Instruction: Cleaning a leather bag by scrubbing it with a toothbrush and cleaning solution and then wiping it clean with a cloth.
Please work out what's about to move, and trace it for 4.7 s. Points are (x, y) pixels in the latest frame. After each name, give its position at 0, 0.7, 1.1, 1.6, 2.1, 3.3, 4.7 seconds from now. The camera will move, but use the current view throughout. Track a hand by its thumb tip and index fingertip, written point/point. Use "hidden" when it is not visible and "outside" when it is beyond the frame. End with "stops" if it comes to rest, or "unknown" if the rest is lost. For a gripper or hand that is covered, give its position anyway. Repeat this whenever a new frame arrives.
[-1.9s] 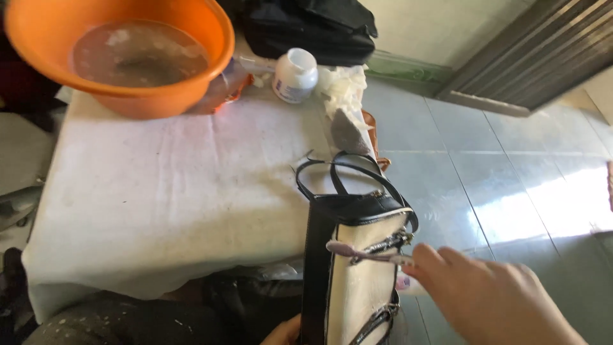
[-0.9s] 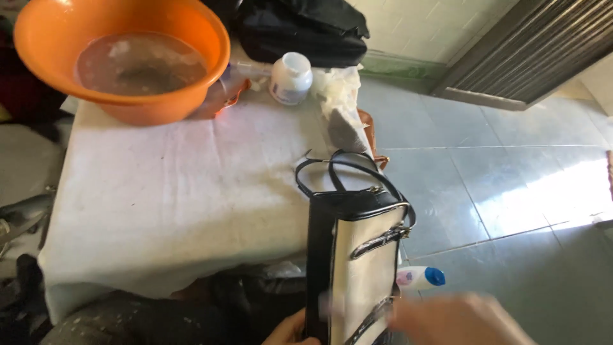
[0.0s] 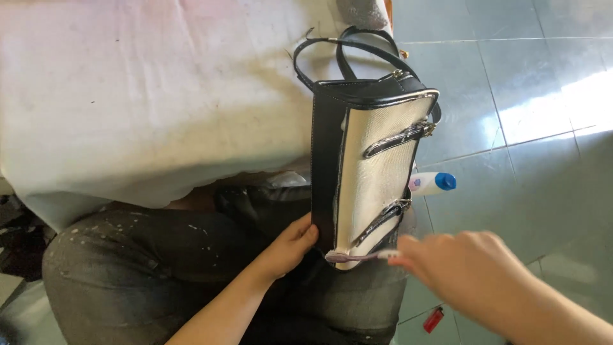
black and cream leather handbag: (369, 172) (366, 181) (354, 181) (356, 174) (356, 177) (356, 175) (363, 175)
purple and white toothbrush: (378, 255) (406, 219) (391, 280) (346, 292) (345, 290) (352, 300) (369, 272)
left hand: (318, 229)/(337, 213) (318, 235)/(336, 219) (311, 237)/(324, 222) (304, 233)/(323, 220) (302, 236)/(319, 220) (302, 234)/(319, 223) (307, 236)/(324, 219)
right hand: (399, 264)/(419, 262) (431, 246)/(415, 234) (390, 292)/(375, 292) (343, 304)/(330, 304) (341, 300)/(330, 314) (358, 308)/(352, 343) (364, 280)/(356, 296)

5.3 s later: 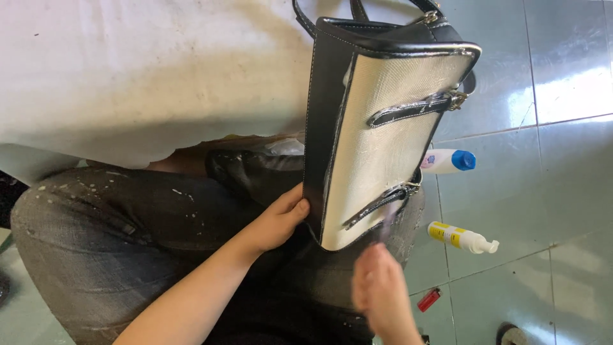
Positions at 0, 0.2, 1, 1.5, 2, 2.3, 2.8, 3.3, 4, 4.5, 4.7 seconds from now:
purple and white toothbrush: (381, 241) (383, 242) (409, 244) (370, 248) (485, 215) (468, 178) (461, 169) (440, 181) (432, 185) (433, 175) (456, 171)
right hand: (374, 249)/(367, 266) (373, 253)/(359, 273) (407, 243)/(394, 271) (375, 245)/(376, 279) (486, 224)/(471, 225) (485, 195)/(479, 180) (468, 177)/(462, 169) (446, 190)/(440, 183) (439, 192)/(435, 184) (444, 180)/(442, 166) (462, 178)/(460, 165)

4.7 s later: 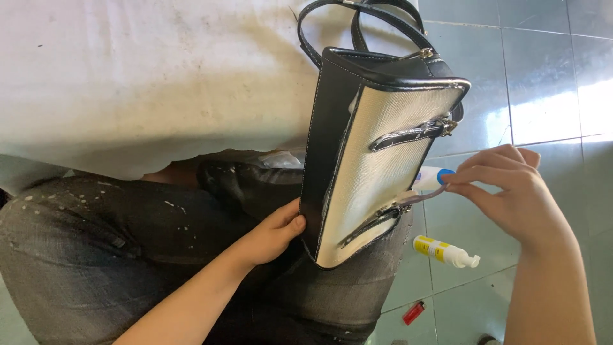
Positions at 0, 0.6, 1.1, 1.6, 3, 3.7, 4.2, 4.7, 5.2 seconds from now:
purple and white toothbrush: (441, 190) (413, 199) (469, 204) (433, 182) (409, 186) (435, 192) (424, 203) (422, 201) (436, 207)
right hand: (446, 196)/(445, 184) (426, 198)/(423, 188) (473, 200)/(479, 189) (444, 186)/(440, 176) (416, 189)/(429, 175) (437, 202)/(442, 194) (437, 209)/(432, 208) (434, 217)/(428, 215) (441, 225)/(446, 213)

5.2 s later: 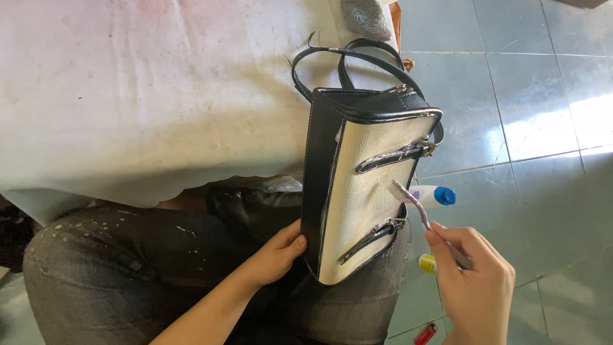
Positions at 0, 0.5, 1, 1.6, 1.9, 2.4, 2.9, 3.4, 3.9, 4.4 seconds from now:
black and cream leather handbag: (364, 186) (363, 185) (363, 187) (364, 187) (363, 185) (364, 187) (361, 188) (360, 189) (359, 191) (345, 180)
purple and white toothbrush: (427, 225) (421, 223) (439, 212) (429, 218) (425, 207) (384, 235) (403, 214) (410, 216) (380, 245) (461, 239)
right hand: (433, 242)/(436, 230) (432, 246)/(429, 234) (438, 224)/(448, 214) (427, 228)/(433, 226) (421, 220)/(427, 222) (392, 237)/(396, 250) (398, 224)/(402, 235) (404, 231)/(405, 240) (382, 258)/(383, 260) (448, 255)/(458, 248)

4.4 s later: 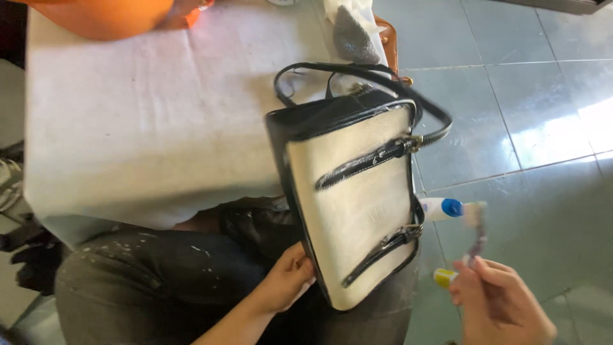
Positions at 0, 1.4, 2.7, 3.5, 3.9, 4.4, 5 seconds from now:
black and cream leather handbag: (352, 201) (312, 189) (311, 189) (305, 197) (316, 197) (322, 193) (323, 196)
purple and white toothbrush: (471, 257) (375, 222) (375, 232) (382, 183) (356, 257) (357, 258) (484, 249)
left hand: (309, 261)/(332, 251) (306, 254)/(331, 240) (302, 254)/(329, 240) (307, 262)/(337, 254) (307, 261)/(336, 253) (308, 260)/(334, 255) (319, 276)/(336, 242)
right hand: (459, 274)/(468, 266) (377, 262)/(376, 260) (376, 271)/(370, 263) (389, 231)/(384, 211) (379, 271)/(371, 265) (375, 274)/(372, 271) (475, 287)/(482, 256)

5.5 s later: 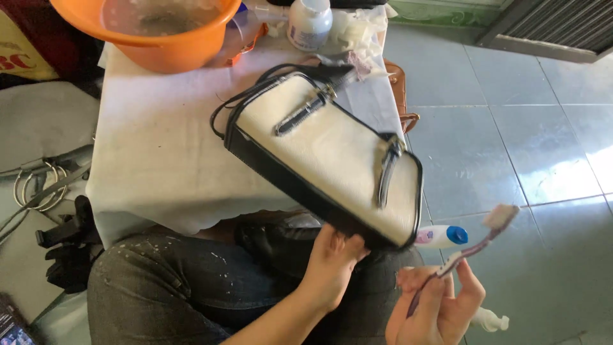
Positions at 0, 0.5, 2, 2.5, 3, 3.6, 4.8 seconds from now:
black and cream leather handbag: (326, 161) (351, 130) stops
purple and white toothbrush: (452, 262) (434, 251) (392, 220) (394, 209) (312, 222) (316, 223) (326, 219)
left hand: (360, 244)/(359, 222) (390, 235)/(394, 228) (267, 188)/(263, 164) (275, 190)/(270, 173) (277, 191)/(272, 171) (281, 194)/(275, 172) (276, 192)/(275, 176)
right hand: (437, 280)/(455, 261) (438, 264)/(410, 249) (385, 226)/(364, 245) (387, 220)/(364, 231) (322, 235)/(310, 262) (332, 229)/(313, 255) (333, 230)/(323, 246)

